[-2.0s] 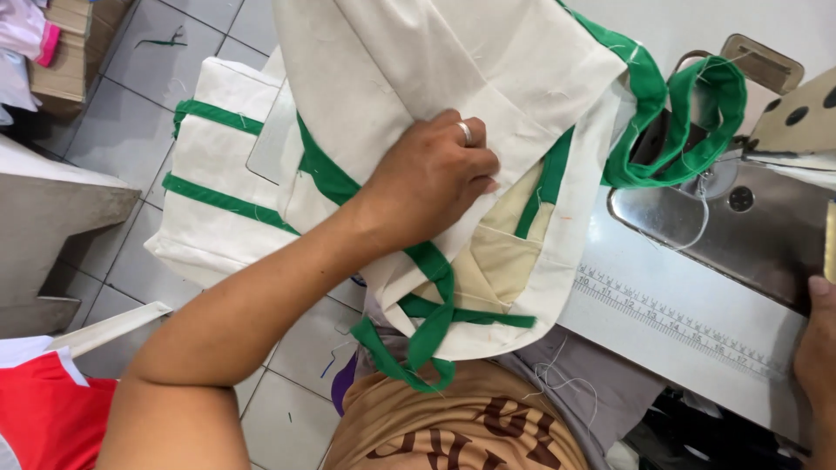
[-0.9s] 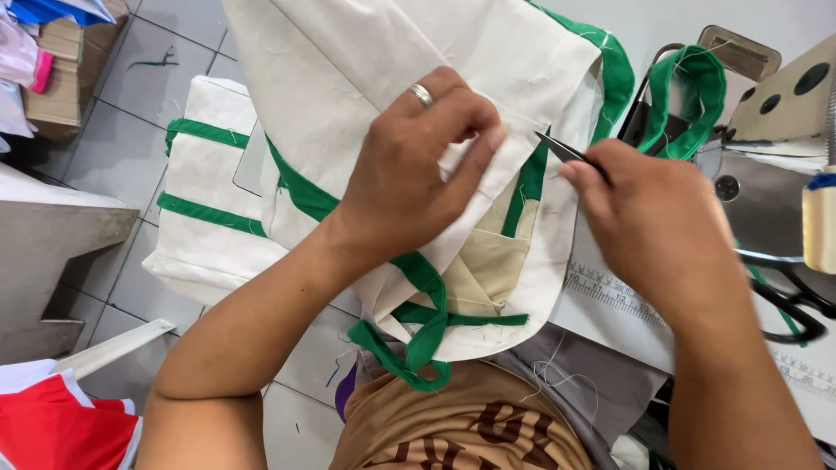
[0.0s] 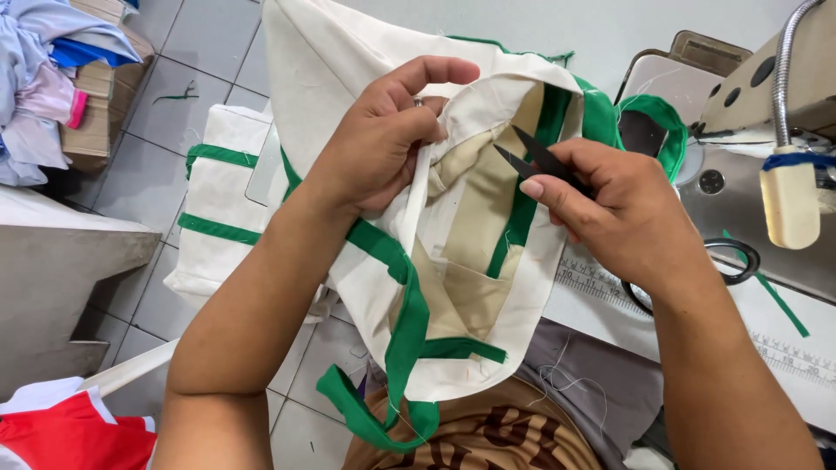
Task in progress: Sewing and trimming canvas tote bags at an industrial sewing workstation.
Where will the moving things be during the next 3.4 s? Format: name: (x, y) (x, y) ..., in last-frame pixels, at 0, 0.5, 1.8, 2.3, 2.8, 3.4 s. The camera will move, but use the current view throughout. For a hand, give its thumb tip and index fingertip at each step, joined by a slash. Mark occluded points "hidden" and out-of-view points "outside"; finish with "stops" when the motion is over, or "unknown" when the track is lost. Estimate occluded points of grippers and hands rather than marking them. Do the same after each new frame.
white canvas tote bag with green handles: (431, 196) (427, 197) (380, 128) (422, 140) (454, 192) (491, 252)
small black thread snips: (542, 163) (525, 151) hidden hidden hidden hidden
left hand: (444, 137)/(475, 78) (451, 150)/(486, 87) outside/(59, 301) (443, 113)/(421, 2) unknown
right hand: (531, 184)/(535, 191) (525, 161)/(552, 202) (467, 174)/(439, 137) (466, 230)/(455, 169) (576, 358)/(560, 317) (511, 419)/(493, 391)

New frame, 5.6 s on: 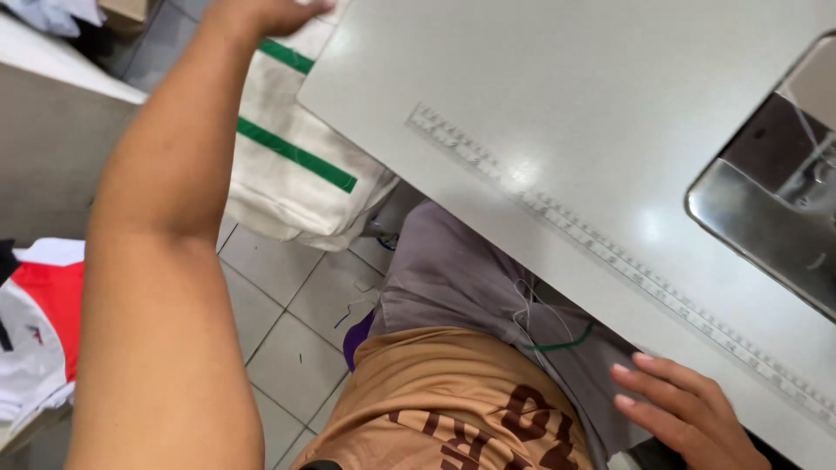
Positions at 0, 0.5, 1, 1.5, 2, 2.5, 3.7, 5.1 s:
white canvas tote bag with green handles: (294, 144) (280, 128) (295, 120) (474, 42) (498, 49) hidden (514, 106) (410, 75)
left hand: (332, 39)/(307, 15) (341, 213)/(320, 187) (51, 11)/outside (464, 166)/(510, 31) outside unknown

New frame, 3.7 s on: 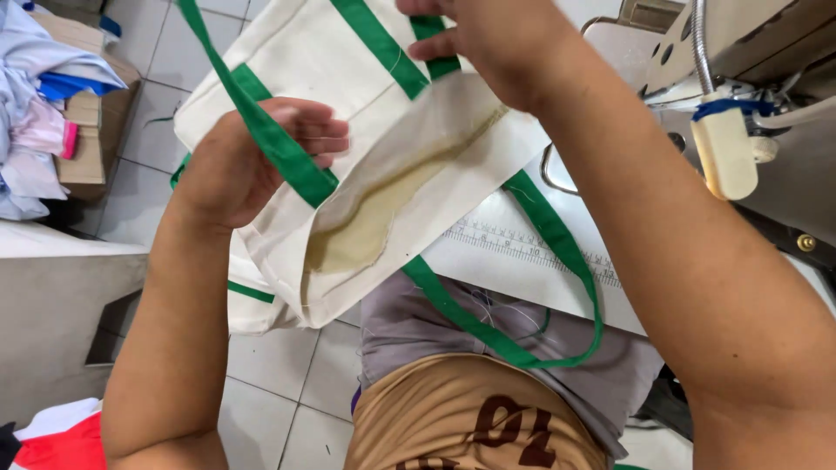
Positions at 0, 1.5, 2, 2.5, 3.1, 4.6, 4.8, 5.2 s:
white canvas tote bag with green handles: (366, 157) (276, 163) outside (270, 276) (472, 277) (456, 311) (451, 307) (448, 302)
right hand: (450, 25)/outside (425, 156)/(453, 135) (3, 432)/outside (388, 322)/(382, 262) (654, 336)/(607, 268) (543, 256)/(553, 237) (525, 253)/(544, 229) (537, 234)/(540, 228)

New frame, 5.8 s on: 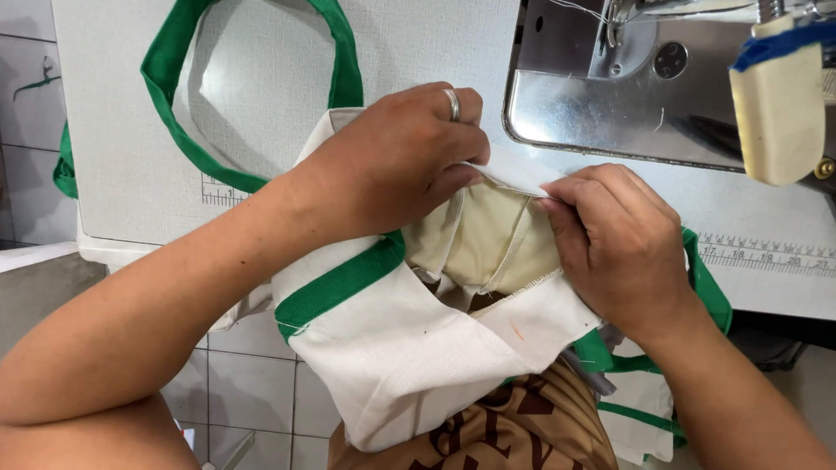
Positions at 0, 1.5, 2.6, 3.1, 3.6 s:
white canvas tote bag with green handles: (431, 307) (443, 303) stops
left hand: (472, 170)/(470, 175) (464, 150)/(453, 158) (436, 196)/(448, 177) (436, 196)/(451, 153) (445, 197)/(441, 149)
right hand: (545, 194)/(553, 196) (569, 194)/(570, 193) (561, 228)/(544, 214) (566, 222)/(548, 211) (572, 220)/(549, 209)

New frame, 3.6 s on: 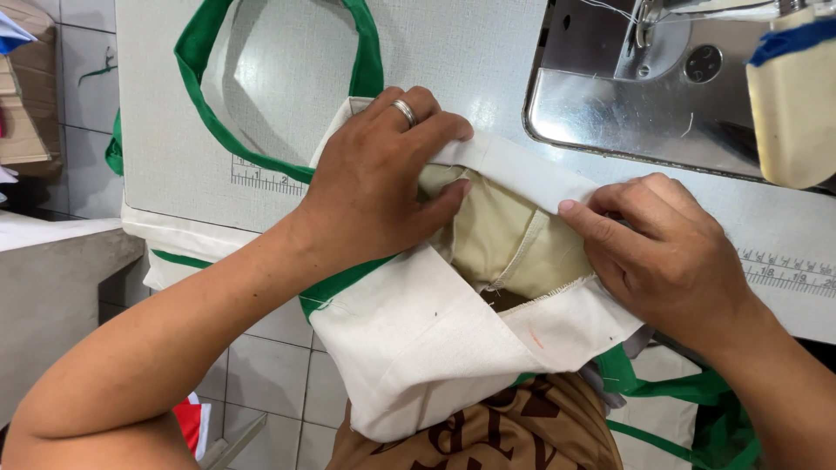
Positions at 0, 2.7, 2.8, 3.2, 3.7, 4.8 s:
white canvas tote bag with green handles: (451, 294) (393, 67) (412, 140) (389, 74) (385, 73) (416, 137)
right hand: (587, 218)/(562, 203) (622, 149)/(646, 81) (603, 125)/(617, 151) (605, 191)/(615, 190) (690, 68)/(691, 61) (518, 358)/(497, 325)

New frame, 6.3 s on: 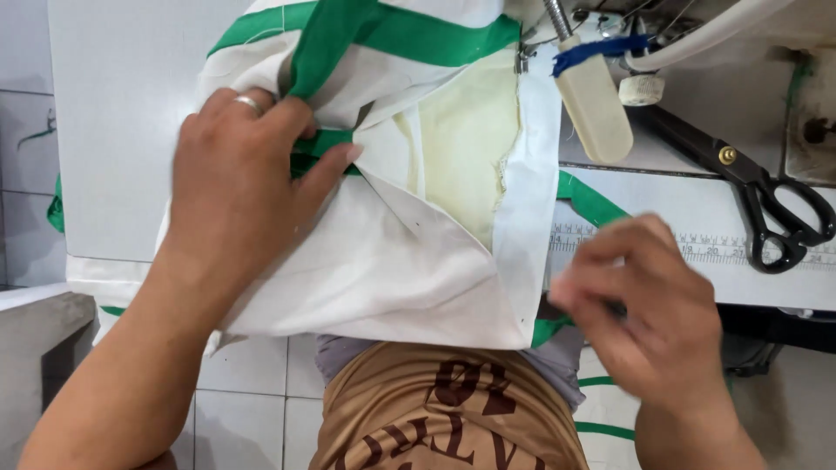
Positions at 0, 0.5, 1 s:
white canvas tote bag with green handles: (372, 189) (344, 184) (361, 189)
left hand: (354, 152)/(298, 144) (572, 157)/(500, 132) (424, 101)/(389, 126)
right hand: (555, 286)/(558, 284) (432, 313)/(444, 320) (682, 152)/(738, 101)

